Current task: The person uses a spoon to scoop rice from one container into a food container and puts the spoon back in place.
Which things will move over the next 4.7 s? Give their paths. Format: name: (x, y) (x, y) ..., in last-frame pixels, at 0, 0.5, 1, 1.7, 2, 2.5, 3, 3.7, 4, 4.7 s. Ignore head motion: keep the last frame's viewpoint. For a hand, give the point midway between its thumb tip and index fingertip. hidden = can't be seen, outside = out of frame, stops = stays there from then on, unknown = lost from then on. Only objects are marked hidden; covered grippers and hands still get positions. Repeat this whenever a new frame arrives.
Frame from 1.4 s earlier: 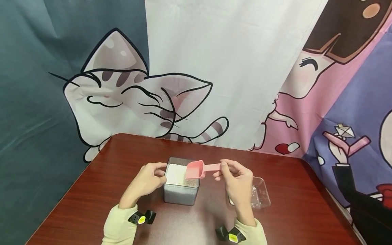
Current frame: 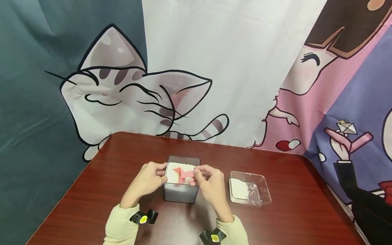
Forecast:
pink plastic scoop: (182, 175) (181, 175) (182, 175) (183, 174) (183, 175) (183, 174) (184, 174) (187, 171) (189, 170) (192, 168)
right hand: (193, 172) (191, 172) (195, 171) (198, 171) (198, 172) (198, 171) (202, 170) (210, 166) (210, 165) (215, 163)

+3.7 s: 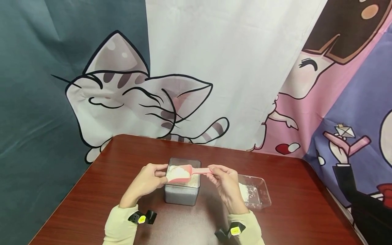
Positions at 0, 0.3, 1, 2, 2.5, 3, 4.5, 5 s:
pink plastic scoop: (188, 172) (190, 171) (193, 169) (222, 165) (240, 166) (251, 170) (258, 177) (258, 180)
right hand: (210, 168) (211, 167) (215, 165) (243, 160) (263, 162) (274, 166) (280, 173) (277, 174)

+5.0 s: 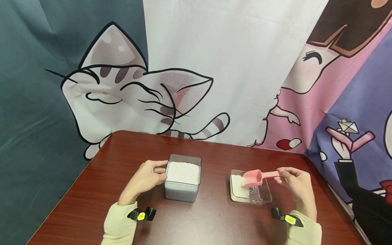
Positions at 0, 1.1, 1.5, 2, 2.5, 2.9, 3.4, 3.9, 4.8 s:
pink plastic scoop: (259, 177) (259, 177) (257, 177) (250, 169) (236, 163) (217, 163) (213, 162) (204, 167) (191, 171)
right hand: (278, 171) (275, 169) (275, 168) (272, 164) (259, 159) (241, 159) (235, 158) (224, 160) (203, 163)

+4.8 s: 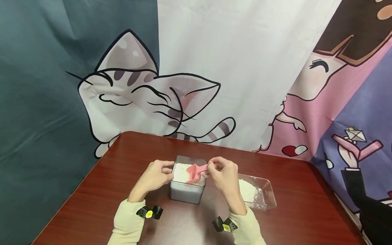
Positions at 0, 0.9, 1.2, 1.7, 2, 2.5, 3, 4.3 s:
pink plastic scoop: (197, 171) (190, 174) (190, 174) (190, 174) (190, 173) (190, 174) (191, 174) (193, 171)
right hand: (209, 164) (201, 168) (201, 168) (201, 169) (201, 169) (204, 168) (204, 168) (212, 165)

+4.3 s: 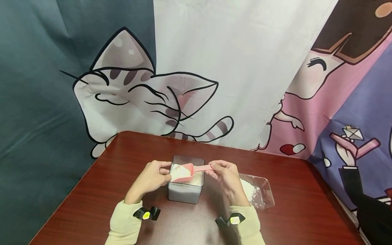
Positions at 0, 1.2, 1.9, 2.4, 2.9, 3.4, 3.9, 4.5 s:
pink plastic scoop: (190, 171) (195, 169) (195, 168) (200, 168) (215, 165) (235, 168) (254, 176) (266, 178)
right hand: (210, 165) (214, 164) (214, 164) (219, 163) (236, 163) (257, 167) (278, 177) (292, 180)

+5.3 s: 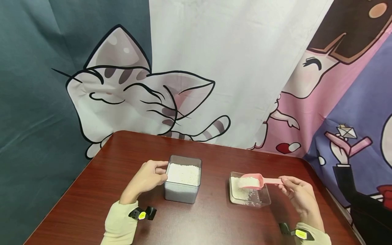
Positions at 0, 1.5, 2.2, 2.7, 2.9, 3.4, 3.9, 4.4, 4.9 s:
pink plastic scoop: (260, 181) (263, 181) (252, 172) (235, 166) (226, 165) (210, 162) (200, 165) (193, 169) (186, 172)
right hand: (282, 179) (284, 178) (275, 173) (259, 166) (250, 162) (231, 156) (216, 155) (204, 158) (197, 164)

